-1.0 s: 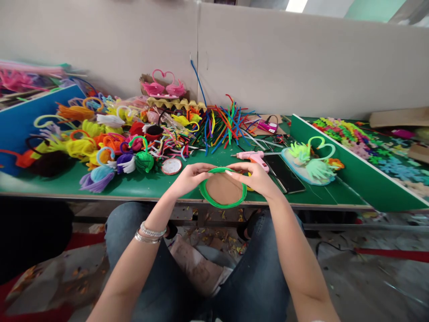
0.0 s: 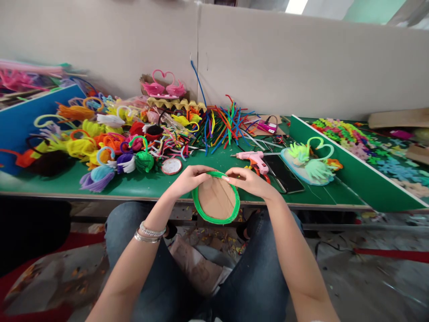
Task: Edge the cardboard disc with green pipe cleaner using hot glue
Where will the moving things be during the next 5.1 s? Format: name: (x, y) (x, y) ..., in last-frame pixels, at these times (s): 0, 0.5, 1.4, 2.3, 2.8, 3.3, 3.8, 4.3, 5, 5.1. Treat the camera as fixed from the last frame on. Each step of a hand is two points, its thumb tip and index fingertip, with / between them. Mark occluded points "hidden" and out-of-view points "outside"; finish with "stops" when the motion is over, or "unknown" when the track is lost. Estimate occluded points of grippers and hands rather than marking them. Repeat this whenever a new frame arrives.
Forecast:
cardboard disc with green pipe cleaner rim: (217, 199) (220, 188) (221, 186) (220, 186) (219, 186) (220, 184) (218, 195) (217, 198) (218, 185) (218, 185)
left hand: (212, 176)/(218, 173) (204, 168)/(209, 164) (203, 169)/(207, 165) (205, 172)/(207, 167) (204, 174)/(206, 168) (205, 179)/(208, 165) (205, 182)/(214, 171) (204, 183)/(215, 173) (204, 175)/(207, 167) (204, 177)/(207, 167)
right hand: (224, 178)/(223, 180) (231, 171)/(230, 173) (233, 170)/(231, 171) (231, 171)/(231, 173) (231, 172)/(231, 174) (231, 170)/(232, 172) (225, 175)/(222, 173) (224, 178)/(221, 175) (230, 170)/(228, 165) (230, 170)/(228, 165)

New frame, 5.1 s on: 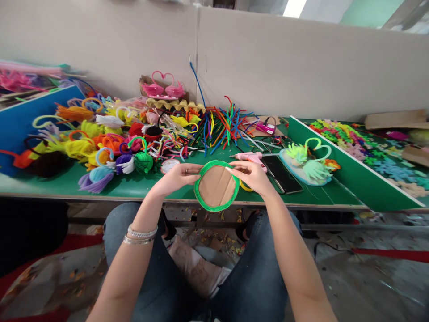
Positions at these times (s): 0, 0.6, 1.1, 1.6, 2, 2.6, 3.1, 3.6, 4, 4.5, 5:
cardboard disc with green pipe cleaner rim: (217, 186) (217, 182) (218, 176) stops
left hand: (203, 177)/(206, 168) (198, 160)/(201, 161) (158, 141)/(159, 148) (216, 176)/(213, 176) (202, 174)/(198, 178) (177, 147)/(177, 156) (206, 163)/(207, 172) (169, 146)/(176, 150) (103, 143)/(118, 148) (209, 175)/(205, 178) (194, 151)/(198, 170)
right hand: (229, 170)/(227, 166) (231, 169)/(230, 165) (231, 162)/(231, 161) (204, 179)/(203, 178) (223, 178)/(211, 174) (230, 164)/(218, 163) (207, 178)/(201, 177) (226, 168)/(221, 164) (229, 199)/(223, 211) (223, 188)/(226, 202) unknown

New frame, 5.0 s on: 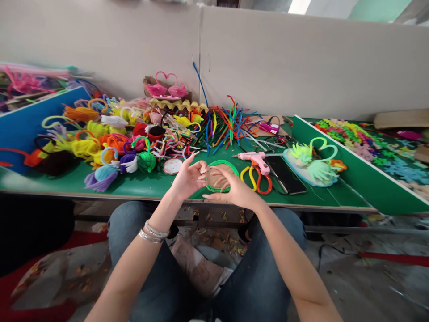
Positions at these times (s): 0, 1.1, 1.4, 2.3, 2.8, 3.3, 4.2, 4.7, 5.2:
left hand: (196, 151)/(200, 169) (214, 181)/(208, 186) (213, 183)/(208, 185) (214, 173)/(211, 161) (223, 191)/(231, 186) unknown

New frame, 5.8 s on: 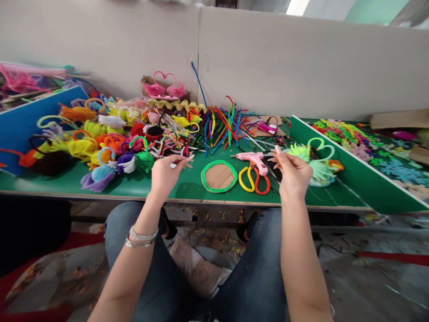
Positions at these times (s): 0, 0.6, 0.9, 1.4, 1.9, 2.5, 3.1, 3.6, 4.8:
cardboard disc with green pipe cleaner rim: (219, 176) (219, 176) (218, 176) (219, 177) (219, 176) (218, 176) (219, 177) (217, 175) (205, 174)
left hand: (189, 158)/(188, 160) (215, 171)/(211, 158) (220, 176)/(220, 160) (215, 174)/(217, 163) (214, 177)/(215, 165) (223, 193)/(222, 171) (215, 175)/(211, 163) (216, 178)/(206, 162) (207, 210)/(207, 218)
right hand: (277, 150)/(276, 152) (238, 171)/(238, 173) (224, 170)/(224, 160) (228, 173)/(229, 176) (237, 165)/(242, 183) (222, 186)/(234, 197) (232, 182)/(227, 191) (228, 192)/(223, 189) (242, 164)/(241, 156)

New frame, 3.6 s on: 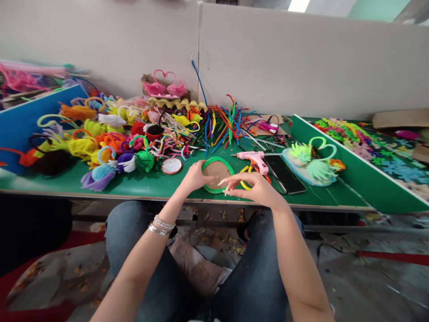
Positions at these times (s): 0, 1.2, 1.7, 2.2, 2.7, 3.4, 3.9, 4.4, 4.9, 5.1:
cardboard disc with green pipe cleaner rim: (217, 174) (206, 174) (206, 174) (206, 174) (206, 174) (207, 173) (203, 166) (203, 157) (162, 143) (174, 145)
left hand: (216, 177)/(206, 161) (207, 209)/(207, 217) (212, 201)/(211, 207) (219, 194)/(220, 200) (211, 202)/(220, 191) (204, 174)/(197, 158) (204, 166)/(195, 158) (199, 159)/(191, 151) (166, 145)/(153, 143) (175, 147)/(162, 143)
right hand: (229, 192)/(224, 189) (242, 163)/(242, 155) (208, 201)/(215, 206) (222, 187)/(226, 197) (222, 191)/(234, 199) (224, 185)/(222, 184) (232, 169)/(230, 163) (212, 183)/(210, 184) (231, 179)/(229, 183) (228, 177)/(223, 180)

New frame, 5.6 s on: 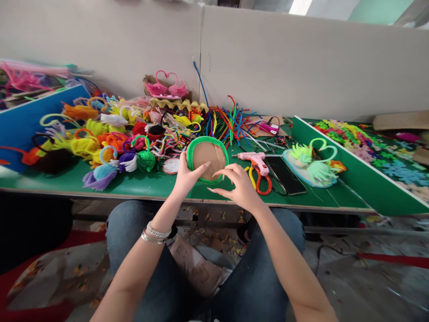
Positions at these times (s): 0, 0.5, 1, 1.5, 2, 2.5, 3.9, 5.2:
cardboard disc with green pipe cleaner rim: (207, 159) (205, 159) (209, 161) (198, 156) (207, 162) (196, 154) (218, 175) (217, 176)
left hand: (208, 162)/(195, 154) (207, 162)/(194, 154) (209, 163)/(197, 155) (200, 158)/(186, 151) (208, 163)/(195, 156) (196, 157)/(183, 151) (218, 178)/(210, 161) (218, 179)/(209, 160)
right hand: (213, 189)/(214, 176) (214, 186)/(216, 183) (212, 187)/(214, 184) (218, 185)/(223, 178) (212, 185)/(215, 186) (229, 180)/(229, 188) (233, 167)/(232, 164) (234, 168)/(227, 166)

